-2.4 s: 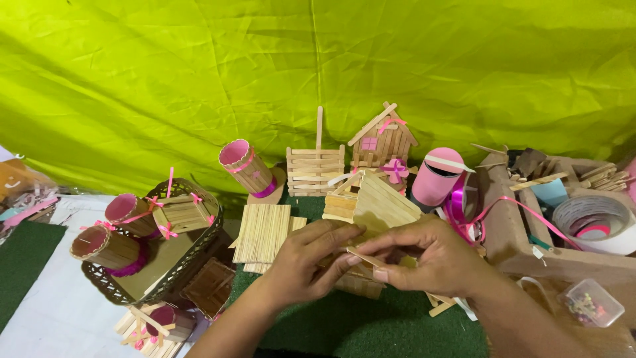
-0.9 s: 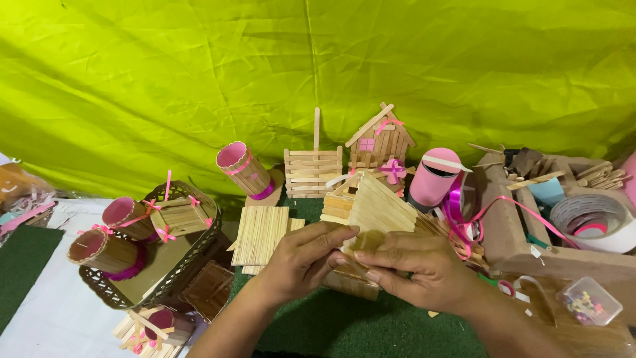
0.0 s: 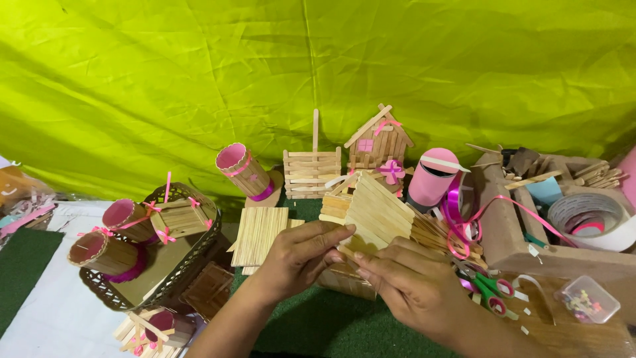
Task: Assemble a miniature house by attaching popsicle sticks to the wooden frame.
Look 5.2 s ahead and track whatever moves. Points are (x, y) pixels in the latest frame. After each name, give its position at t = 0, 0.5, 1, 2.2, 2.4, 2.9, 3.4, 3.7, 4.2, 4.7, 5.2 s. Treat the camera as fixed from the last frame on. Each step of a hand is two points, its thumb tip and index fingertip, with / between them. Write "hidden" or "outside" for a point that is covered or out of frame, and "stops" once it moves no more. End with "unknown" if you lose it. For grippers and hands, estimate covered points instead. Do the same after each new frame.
popsicle-stick house with half roof: (366, 223) (366, 223) (367, 222) (369, 229) (367, 229) (369, 230) (367, 230) (368, 231) (369, 231) (368, 228) (357, 232)
left hand: (342, 255)/(351, 229) (343, 256)/(351, 229) (343, 255)/(352, 230) (342, 253)/(351, 231) (342, 251)/(353, 230) (344, 253)/(353, 230) (344, 253)/(353, 231) (344, 253)/(355, 231) (355, 264)/(357, 233) (354, 258)/(356, 228) (356, 297)/(305, 260)
right hand: (362, 272)/(354, 253) (360, 271)/(353, 254) (356, 266)/(355, 256) (392, 293)/(401, 277) (395, 289)/(408, 267) (402, 288)/(399, 290) (393, 291)/(395, 300) (395, 291)/(396, 284) (399, 293)/(407, 297) (410, 222)/(413, 196) (394, 215)/(390, 204)

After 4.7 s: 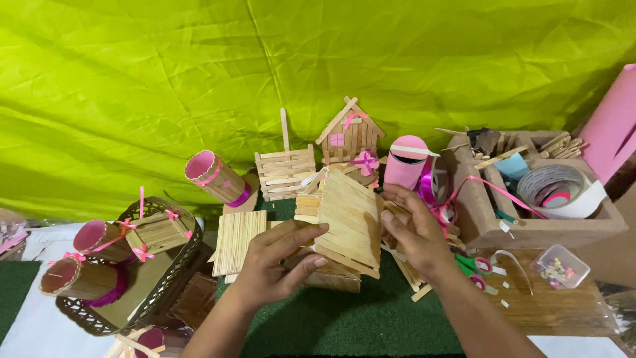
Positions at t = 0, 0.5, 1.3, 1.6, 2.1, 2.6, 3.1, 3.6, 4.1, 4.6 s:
popsicle-stick house with half roof: (340, 227) (333, 230) (327, 208) (322, 208) (323, 215) (313, 225) (309, 222) (308, 219) stops
left hand: (325, 260)/(324, 229) (332, 298)/(276, 267) (341, 263)/(261, 213) (320, 262)/(258, 199) (319, 270)/(255, 204) (303, 282)/(303, 276) (304, 282)/(306, 273) (304, 279)/(303, 270) (301, 282)/(300, 269) (312, 280)/(300, 267)
right hand: (383, 215)/(384, 188) (367, 209)/(364, 198) (368, 194)/(357, 180) (363, 204)/(357, 192) (361, 214)/(362, 192) (358, 217)/(359, 197) (355, 220)/(360, 203) (355, 220)/(360, 201) (353, 219)/(356, 198) (360, 216)/(366, 208)

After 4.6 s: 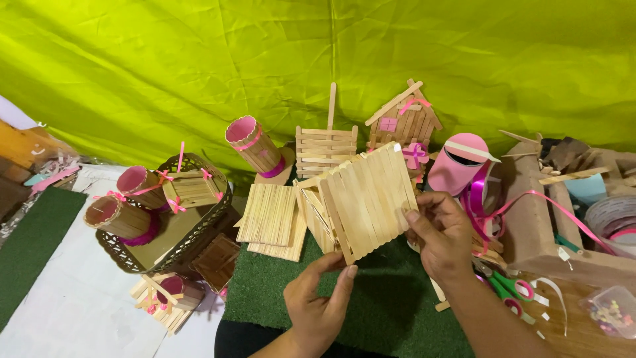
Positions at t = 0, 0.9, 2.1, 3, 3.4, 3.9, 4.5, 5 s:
left hand: (352, 270)/(341, 253) (347, 251)/(352, 260) (351, 249)/(354, 262) (352, 249)/(351, 252) (352, 253)/(350, 260) (349, 246)/(347, 259) (331, 186)/(322, 175) (328, 186)/(323, 178)
right hand: (410, 213)/(418, 206) (397, 250)/(410, 264) (365, 259)/(357, 259) (365, 257)/(355, 256) (362, 259)/(351, 254) (357, 261)/(349, 260) (352, 260)/(357, 279) (347, 261)/(351, 278)

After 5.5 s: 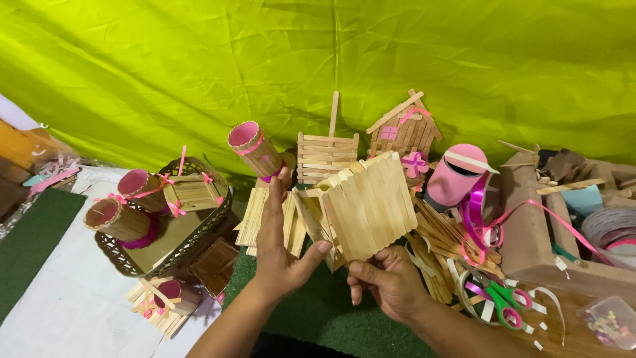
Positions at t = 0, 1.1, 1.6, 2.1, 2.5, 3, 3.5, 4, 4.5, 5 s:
popsicle-stick house with half roof: (356, 211) (355, 213) (349, 215) (349, 215) (353, 220) (351, 227) stops
left hand: (327, 245)/(276, 180) (337, 268)/(288, 191) (334, 268)/(286, 190) (337, 267)/(285, 193) (362, 279)/(286, 218) (350, 278)/(288, 233) (338, 275)/(294, 235) (347, 287)/(295, 249) (336, 277)/(299, 254) (345, 282)/(313, 266)
right hand: (350, 270)/(352, 280) (346, 274)/(343, 283) (396, 254)/(390, 278) (411, 219)/(397, 237) (413, 209)/(408, 232) (405, 214)/(410, 198) (396, 245)/(402, 188) (388, 264)/(397, 192) (383, 244)/(388, 188) (388, 233)/(387, 186)

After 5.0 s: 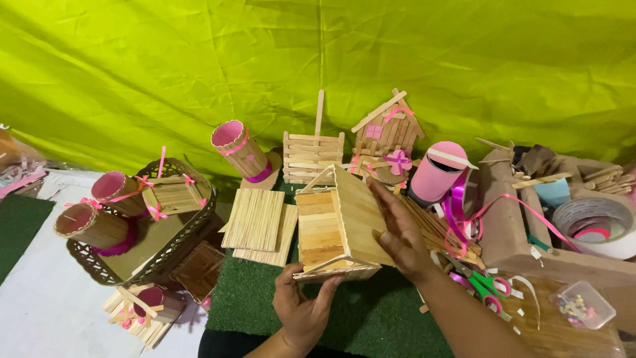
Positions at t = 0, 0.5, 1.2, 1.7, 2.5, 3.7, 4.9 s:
left hand: (335, 281)/(302, 266) (334, 278)/(315, 262) (334, 279)/(316, 263) (321, 248)/(330, 257) (335, 255)/(344, 276) (359, 239)/(367, 243) (354, 243)/(338, 228)
right hand: (377, 231)/(374, 183) (381, 231)/(378, 187) (378, 232)/(376, 188) (381, 232)/(376, 188) (401, 213)/(391, 207) (363, 297)/(385, 260) (367, 285)/(383, 252)

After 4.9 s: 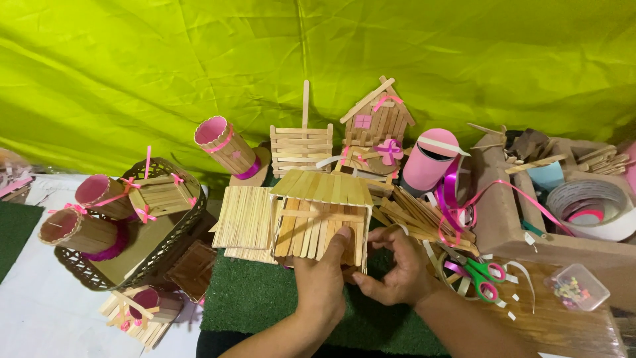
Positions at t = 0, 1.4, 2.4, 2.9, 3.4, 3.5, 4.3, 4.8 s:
left hand: (344, 233)/(328, 219) (359, 238)/(349, 224) (357, 237)/(355, 249) (356, 237)/(351, 229) (355, 236)/(345, 224) (354, 236)/(349, 228) (353, 243)/(348, 234) (353, 243)/(349, 233)

